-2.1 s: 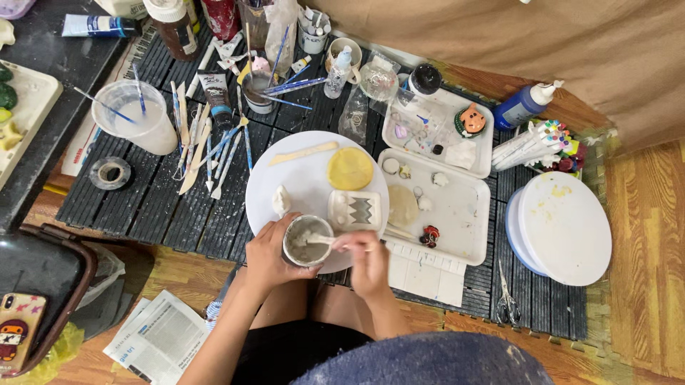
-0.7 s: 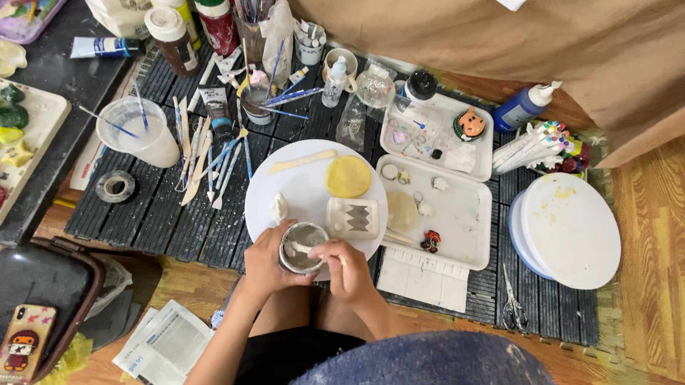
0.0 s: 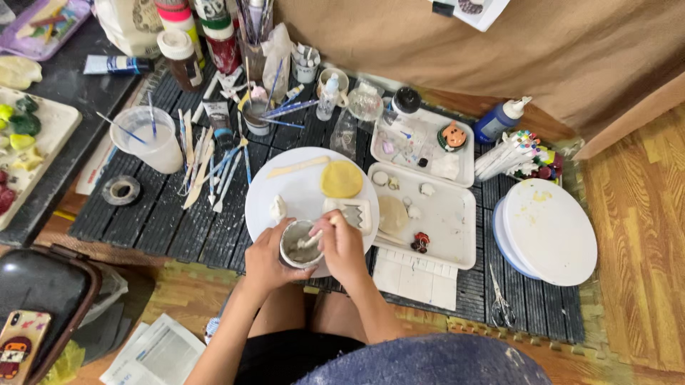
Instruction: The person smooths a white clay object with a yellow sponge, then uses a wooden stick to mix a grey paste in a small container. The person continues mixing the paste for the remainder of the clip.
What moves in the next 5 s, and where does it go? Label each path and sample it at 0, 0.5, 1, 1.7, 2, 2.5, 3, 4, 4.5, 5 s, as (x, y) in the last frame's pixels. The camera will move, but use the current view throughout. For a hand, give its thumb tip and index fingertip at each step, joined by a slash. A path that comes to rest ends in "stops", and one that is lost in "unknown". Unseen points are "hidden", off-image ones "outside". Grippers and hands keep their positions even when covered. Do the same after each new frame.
wooden mixing stick: (314, 240) (315, 258) (324, 246) (347, 269) (361, 277) (332, 255) (337, 246) (322, 245) (327, 242) (331, 237)
right hand: (323, 220)/(320, 224) (324, 261)/(324, 262) (339, 242)/(331, 243) (378, 283)/(370, 285) (400, 286)/(389, 286) (341, 251)/(336, 248) (350, 244)/(343, 240) (340, 245)/(337, 251) (336, 247)/(337, 249) (356, 234)/(344, 238)

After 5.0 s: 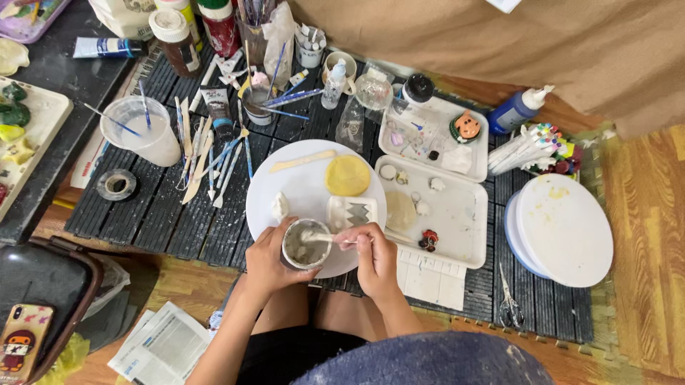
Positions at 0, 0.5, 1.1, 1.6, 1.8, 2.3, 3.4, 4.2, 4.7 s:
wooden mixing stick: (333, 237) (315, 246) (314, 240) (306, 238) (321, 239) (323, 250) (319, 255) (316, 254) (299, 252)
right hand: (359, 235)/(347, 238) (325, 238)/(322, 238) (333, 238)/(324, 239) (310, 232)/(311, 231) (333, 226)/(327, 231) (339, 233)/(339, 244) (339, 247)/(334, 254) (333, 256)/(328, 262) (307, 265)/(306, 265)

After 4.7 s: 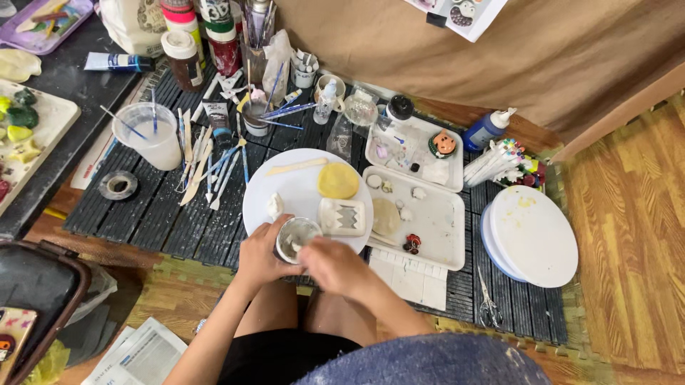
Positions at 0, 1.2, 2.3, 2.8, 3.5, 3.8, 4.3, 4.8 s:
wooden mixing stick: (299, 248) (314, 258) (310, 246) (326, 254) (316, 240) (318, 253) (325, 237) (336, 249)
right hand: (307, 260)/(305, 260) (337, 274)/(326, 274) (330, 260)/(319, 270) (358, 247)/(348, 263) (328, 251)/(324, 252) (329, 261)/(328, 263) (339, 249)/(338, 247) (348, 230)/(342, 246)

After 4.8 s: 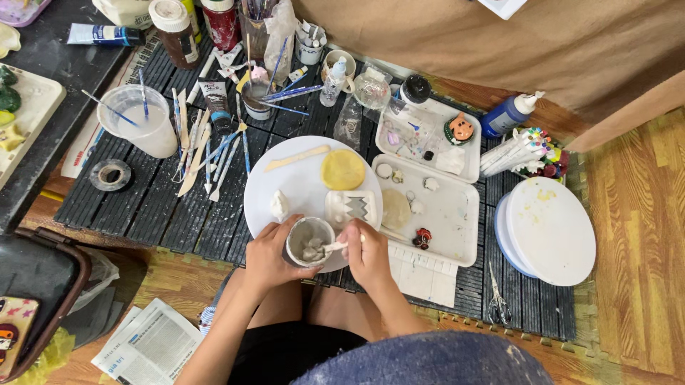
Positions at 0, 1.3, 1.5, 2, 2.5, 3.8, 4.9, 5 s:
wooden mixing stick: (339, 245) (343, 250) (344, 252) (355, 255) (361, 259) (351, 241) (340, 248) (344, 252)
right hand: (352, 226)/(345, 242) (365, 239)/(351, 250) (376, 245)/(355, 251) (405, 253)/(385, 266) (415, 257)/(395, 268) (366, 239)/(361, 242) (359, 247)/(353, 254) (360, 246)/(353, 256)

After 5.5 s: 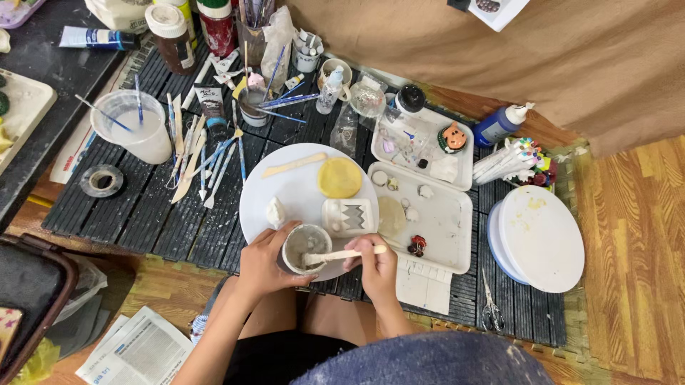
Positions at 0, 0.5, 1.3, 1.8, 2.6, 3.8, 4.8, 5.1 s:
wooden mixing stick: (344, 255) (337, 247) (345, 253) (358, 257) (348, 264) (362, 261) (359, 266) (343, 246)
right hand: (366, 241)/(357, 249) (349, 232)/(344, 236) (366, 241)/(355, 246) (390, 250)/(375, 255) (380, 266)/(374, 263) (387, 280)/(378, 274) (392, 276)/(381, 271) (341, 252)/(341, 243)

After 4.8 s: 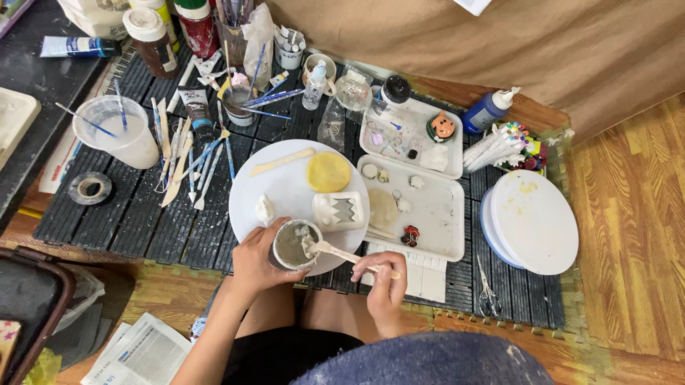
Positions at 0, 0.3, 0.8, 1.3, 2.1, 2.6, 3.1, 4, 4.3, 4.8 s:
small container of grey paste: (296, 245) (295, 246) (297, 243) (300, 243) (302, 243) (308, 246) (311, 245) (304, 243) stops
wooden mixing stick: (351, 258) (334, 239) (340, 259) (337, 232) (336, 252) (351, 239) (355, 251) (347, 257) (339, 247) (336, 246)
left hand: (307, 265)/(287, 219) (307, 266)/(287, 220) (308, 264)/(288, 218) (309, 266)/(291, 218) (311, 265)/(293, 219) (317, 275)/(294, 219) (325, 259)/(295, 217) (312, 267)/(285, 219) stops
right hand: (385, 266)/(374, 262) (332, 245)/(332, 236) (362, 262)/(352, 266) (341, 236)/(343, 229) (341, 242)/(343, 247) (367, 233)/(359, 235) (374, 249)/(365, 250) (363, 258)/(359, 253) (344, 254)/(343, 245) (345, 235)/(339, 235)

